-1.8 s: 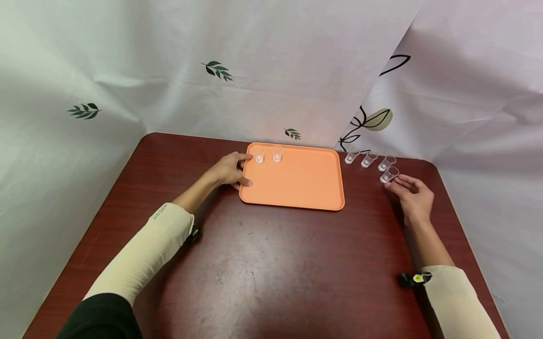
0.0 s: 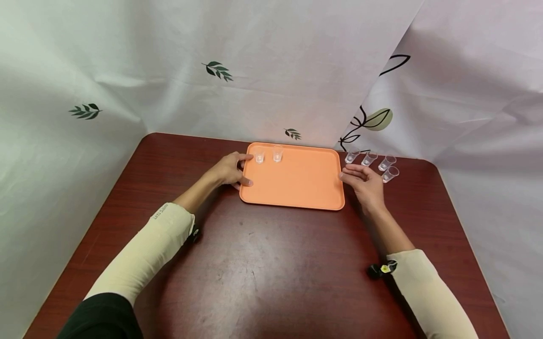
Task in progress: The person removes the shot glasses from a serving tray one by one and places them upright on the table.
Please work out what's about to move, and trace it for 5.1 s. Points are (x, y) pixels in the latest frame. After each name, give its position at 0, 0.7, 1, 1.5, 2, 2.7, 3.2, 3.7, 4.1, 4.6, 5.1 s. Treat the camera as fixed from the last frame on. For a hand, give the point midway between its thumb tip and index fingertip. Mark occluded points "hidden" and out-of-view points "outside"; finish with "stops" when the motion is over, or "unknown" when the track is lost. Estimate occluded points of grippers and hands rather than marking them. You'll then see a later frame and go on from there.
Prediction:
clear shot glass: (278, 155) (278, 155) (278, 155) (278, 155) (278, 155) (278, 155) (277, 154) (277, 160) (278, 168) (287, 173) (300, 175)
right hand: (341, 170) (331, 168) (324, 167) (307, 165) (290, 161) (277, 153) (273, 151) (273, 155) (274, 161) (283, 167) (298, 169)

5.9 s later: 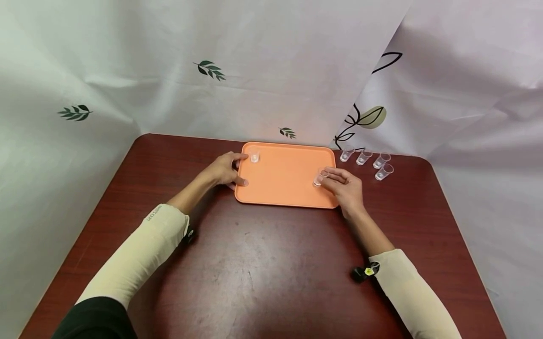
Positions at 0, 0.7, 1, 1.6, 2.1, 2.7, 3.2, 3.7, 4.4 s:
clear shot glass: (321, 179) (344, 175) (354, 173) (365, 171) stops
right hand: (319, 173) (346, 169) (355, 167) (367, 166) (369, 165) (370, 172) (363, 175) (345, 169) (325, 162)

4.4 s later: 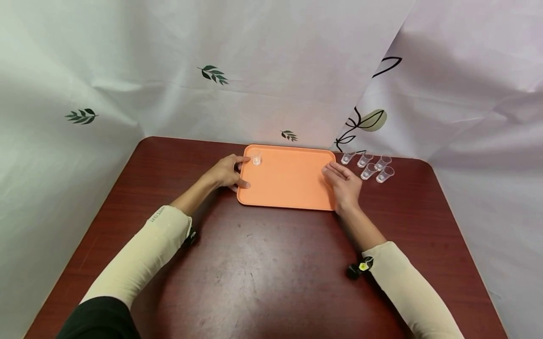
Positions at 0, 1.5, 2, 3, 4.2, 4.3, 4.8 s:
clear shot glass: (256, 158) (256, 158) (256, 156) (268, 163) (306, 176) (311, 177) (332, 173)
right hand: (326, 165) (260, 156) (251, 153) (263, 158) (303, 171) (308, 171) (332, 167)

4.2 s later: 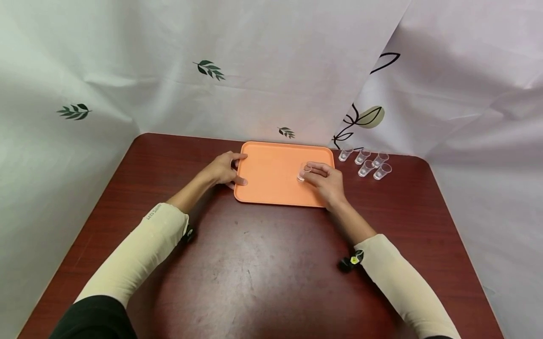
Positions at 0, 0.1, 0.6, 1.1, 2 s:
clear shot glass: (304, 173) (308, 174) (329, 170) (344, 167) (346, 166)
right hand: (301, 167) (305, 168) (330, 164) (344, 161) (347, 166)

